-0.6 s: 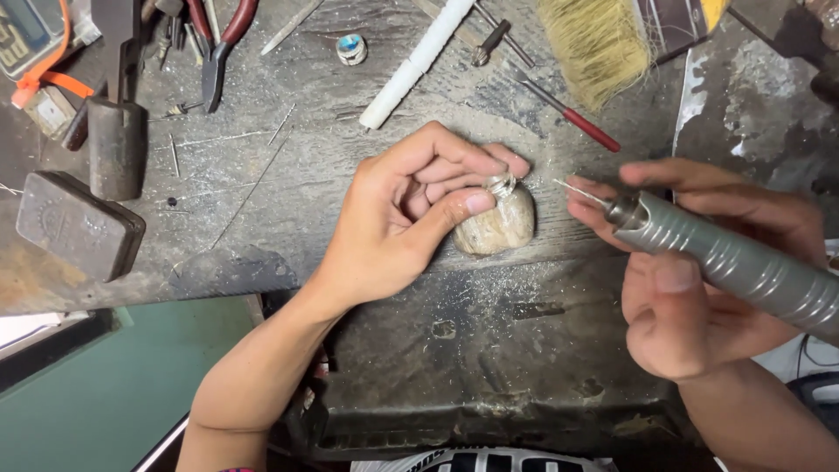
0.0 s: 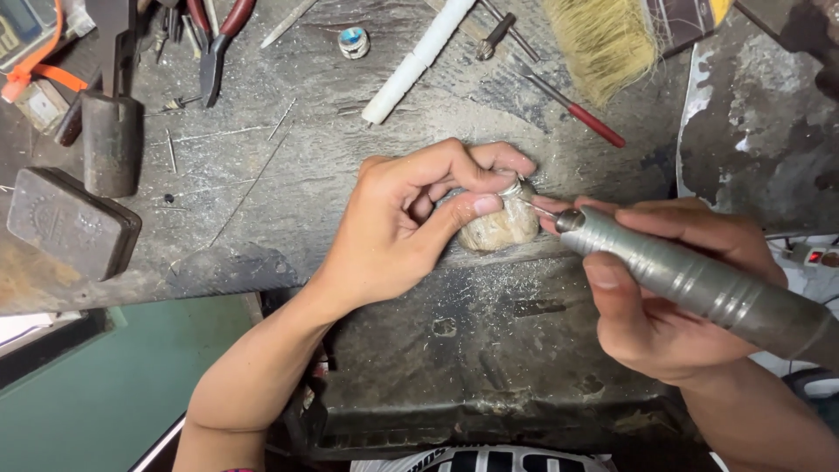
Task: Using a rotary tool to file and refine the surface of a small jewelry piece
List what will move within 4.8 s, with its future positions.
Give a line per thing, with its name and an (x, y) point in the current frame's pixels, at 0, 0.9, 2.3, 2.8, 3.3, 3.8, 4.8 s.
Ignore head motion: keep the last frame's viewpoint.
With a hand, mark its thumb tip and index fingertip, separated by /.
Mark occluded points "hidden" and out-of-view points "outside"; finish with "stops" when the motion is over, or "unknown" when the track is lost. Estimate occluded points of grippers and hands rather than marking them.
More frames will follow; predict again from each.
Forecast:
gray metal rotary tool handpiece: (695, 282) (706, 263) (714, 252) (707, 254) (702, 258) (698, 265) (696, 265)
left hand: (494, 196)/(479, 213) (510, 212)/(499, 179) (498, 195)/(476, 204) (498, 195)/(473, 205) (496, 189)/(466, 211) (497, 191)/(451, 208) (498, 194)/(455, 206)
right hand: (585, 255)/(627, 211) (605, 241)/(646, 192) (622, 233)/(661, 195) (614, 227)/(659, 189) (596, 230)/(641, 193) (589, 232)/(641, 191) (584, 231)/(634, 193)

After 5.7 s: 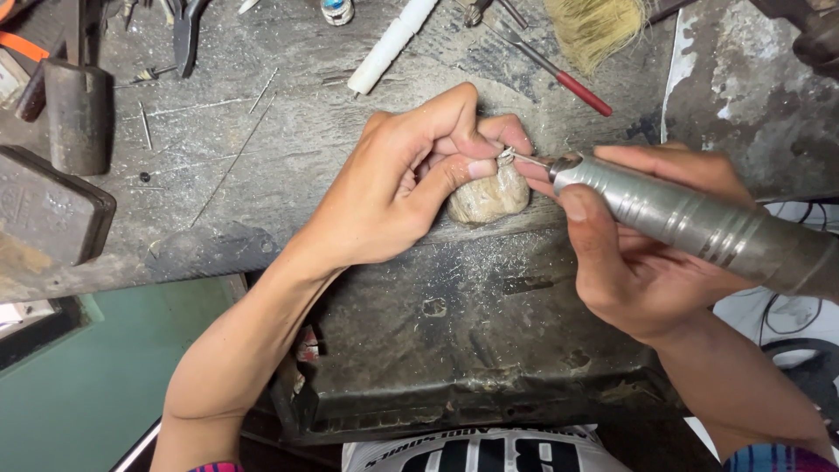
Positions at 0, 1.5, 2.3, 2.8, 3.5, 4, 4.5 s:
gray metal rotary tool handpiece: (684, 219) (681, 216) (733, 92) (630, 7) (709, 156) (687, 209) (688, 220)
small silver ring: (505, 156) (507, 154) (501, 150) (493, 153) (459, 110) (510, 149) (511, 147)
left hand: (496, 151)/(464, 169) (498, 149)/(458, 167) (485, 149)/(482, 153) (477, 157)/(472, 163) (446, 114)/(468, 88) (497, 155)/(506, 147) (495, 161)/(509, 137)
right hand: (572, 191)/(623, 153) (570, 187)/(603, 159) (673, 97)/(680, 38) outside (643, 165)/(661, 112) (601, 201)/(654, 157) (596, 204)/(662, 164)

